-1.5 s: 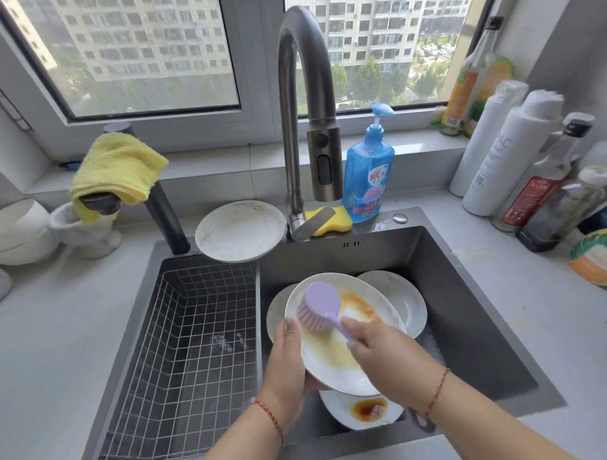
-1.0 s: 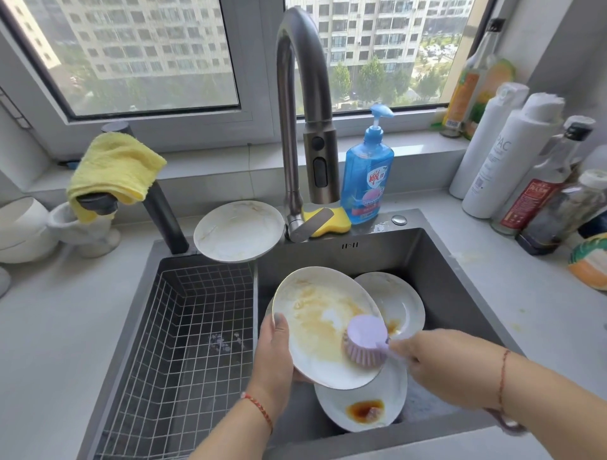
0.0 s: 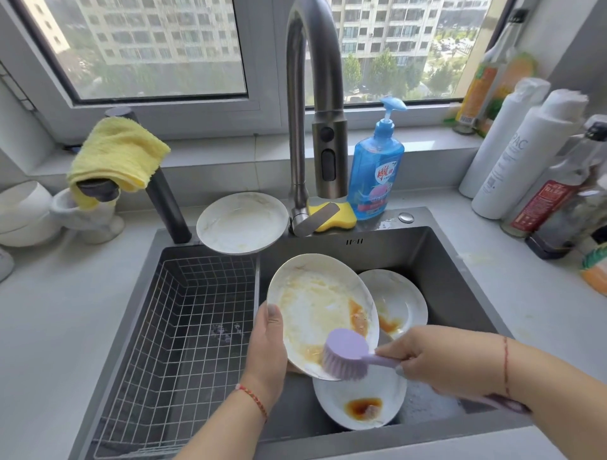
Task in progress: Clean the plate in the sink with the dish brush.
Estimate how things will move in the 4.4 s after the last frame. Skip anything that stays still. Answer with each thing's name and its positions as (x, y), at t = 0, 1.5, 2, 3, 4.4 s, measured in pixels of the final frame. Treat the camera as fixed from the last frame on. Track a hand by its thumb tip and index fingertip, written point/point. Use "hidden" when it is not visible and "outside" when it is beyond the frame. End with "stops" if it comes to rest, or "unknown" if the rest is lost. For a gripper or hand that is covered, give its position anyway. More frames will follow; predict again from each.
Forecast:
purple dish brush: (370, 359) (363, 374) (394, 293) (397, 328) (323, 311)
white deep plate: (322, 316) (314, 322) (326, 328) (328, 342) (316, 319)
left hand: (276, 302)/(293, 298) (265, 305)/(279, 297) (261, 312)/(287, 308) (318, 408)/(335, 378) (318, 325)/(303, 291)
right hand: (396, 361)/(375, 366) (389, 376)/(368, 377) (385, 318)/(404, 333) (371, 355)/(378, 322) (349, 341)/(324, 302)

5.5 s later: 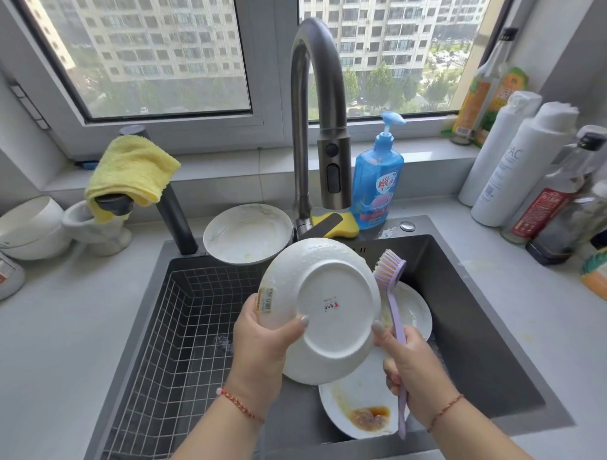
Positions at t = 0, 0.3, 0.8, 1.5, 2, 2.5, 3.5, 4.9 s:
purple dish brush: (395, 308) (401, 291) (385, 269) (386, 294) (380, 291) (391, 315) (390, 301) (390, 302)
white deep plate: (320, 311) (330, 311) (328, 321) (316, 321) (316, 324) (322, 296) (304, 312) (299, 314)
left hand: (313, 324)/(287, 293) (318, 331)/(296, 297) (326, 326)/(304, 302) (316, 330)/(292, 317) (316, 334)/(294, 316) (321, 314)/(288, 284) (303, 322)/(283, 299) (306, 328)/(274, 301)
right hand: (367, 322)/(380, 337) (363, 328)/(393, 324) (393, 295)/(396, 293) (401, 317)/(379, 282) (398, 317)/(371, 292) (359, 319)/(370, 328) (407, 313)/(390, 294) (404, 316)/(387, 322)

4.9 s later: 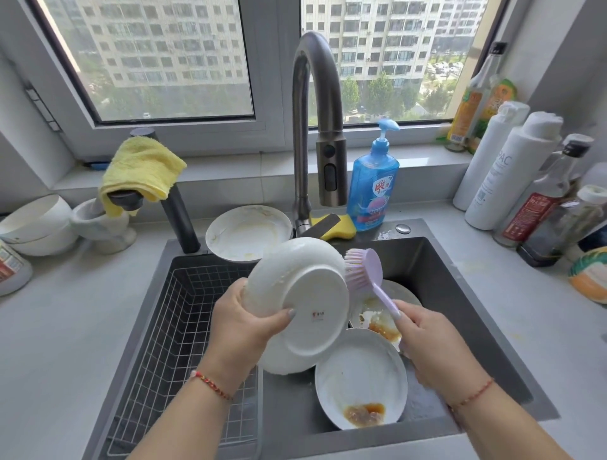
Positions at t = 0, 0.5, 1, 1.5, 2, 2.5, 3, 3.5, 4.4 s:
purple dish brush: (383, 296) (390, 296) (373, 257) (383, 304) (362, 273) (364, 273) (374, 295) (368, 283) (342, 316)
white deep plate: (297, 305) (320, 303) (326, 320) (295, 290) (299, 299) (297, 298) (278, 286) (277, 289) (269, 292)
left hand: (304, 318)/(274, 293) (312, 305)/(285, 278) (318, 325)/(305, 286) (298, 305)/(270, 274) (301, 314)/(277, 295) (301, 316)/(278, 289) (269, 296)/(249, 263) (252, 285)/(246, 261) (274, 290)/(245, 269)
right hand: (396, 309)/(381, 315) (355, 311)/(375, 300) (360, 312)/(370, 265) (395, 315)/(378, 294) (377, 291)/(353, 266) (377, 283)/(348, 265) (388, 307)/(362, 294) (380, 308)/(363, 274) (362, 328)/(332, 293)

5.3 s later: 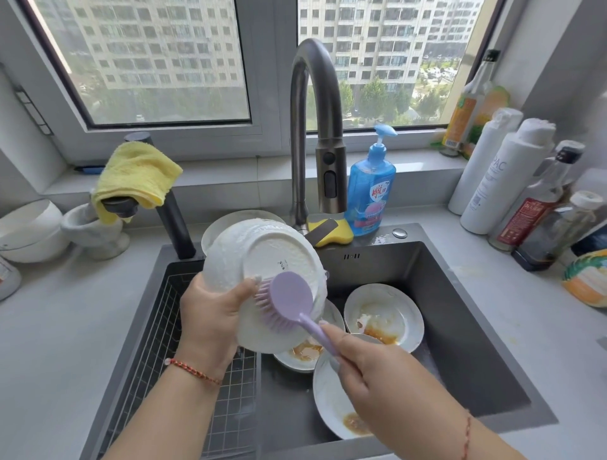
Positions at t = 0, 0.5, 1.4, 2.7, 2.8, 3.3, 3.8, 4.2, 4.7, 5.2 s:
purple dish brush: (309, 324) (336, 285) (353, 320) (396, 331) (403, 329) (424, 333) (430, 335) (435, 335) (424, 344) (387, 378)
white deep plate: (265, 285) (265, 296) (238, 237) (245, 236) stops
white plate with brown sauce stain: (340, 391) (340, 391) (340, 391) (340, 391) (340, 391) (340, 391) (340, 391) (374, 386) (368, 371) (349, 348)
left hand: (266, 281)/(242, 265) (261, 287)/(241, 268) (239, 273)/(240, 256) (280, 273)/(283, 264) (306, 300)/(312, 295) (322, 360)/(330, 353) (338, 355)/(332, 343) (358, 343)/(354, 342) (331, 329)/(340, 334) (302, 324)/(316, 326)
right hand: (332, 347)/(302, 316) (352, 299)/(337, 272) (367, 339)/(353, 308) (411, 353)/(397, 319) (418, 350)/(402, 319) (437, 351)/(419, 322) (444, 353)/(427, 325) (450, 356)/(433, 329) (448, 366)/(425, 342) (402, 386)/(381, 371)

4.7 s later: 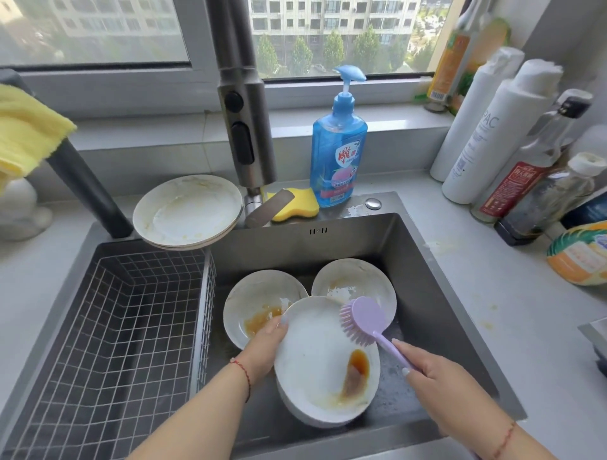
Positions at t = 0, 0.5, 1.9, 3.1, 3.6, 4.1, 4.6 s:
purple dish brush: (382, 340) (341, 376) (272, 333) (279, 357) (303, 393) (334, 317) (279, 330)
white plate with brown sauce stain: (327, 359) (304, 339) (294, 340) (294, 343) (276, 331) (286, 336) (297, 350)
left hand: (287, 315)/(299, 319) (250, 313)/(268, 314) (238, 306)/(257, 316) (237, 314)/(255, 319) (222, 310)/(237, 299) (229, 312)/(248, 307) (235, 315)/(262, 320)
right hand: (408, 363)/(382, 340) (355, 387)/(335, 367) (289, 339)/(281, 352) (302, 369)/(293, 376) (331, 403)/(313, 399) (373, 348)/(334, 295) (299, 345)/(271, 348)

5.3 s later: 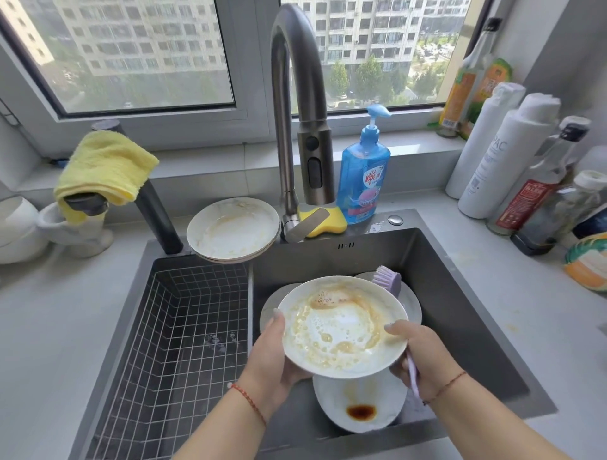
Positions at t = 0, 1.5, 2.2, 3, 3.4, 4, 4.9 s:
purple dish brush: (396, 304) (356, 310) (378, 298) (395, 315) (390, 315) (362, 277) (372, 305)
white plate with brown sauce stain: (341, 327) (317, 336) (317, 334) (310, 315) (319, 328) (319, 342) (303, 333)
left hand: (274, 308)/(308, 310) (320, 343)/(301, 323) (318, 346)/(301, 327) (310, 320)/(284, 297) (310, 336)/(289, 305) (314, 355)/(303, 326) (304, 342)/(283, 326)
right hand: (381, 326)/(375, 326) (372, 332)/(346, 318) (397, 306)/(383, 307) (367, 322)/(380, 336) (353, 335)/(373, 339) (353, 343)/(368, 299) (382, 319)/(360, 300)

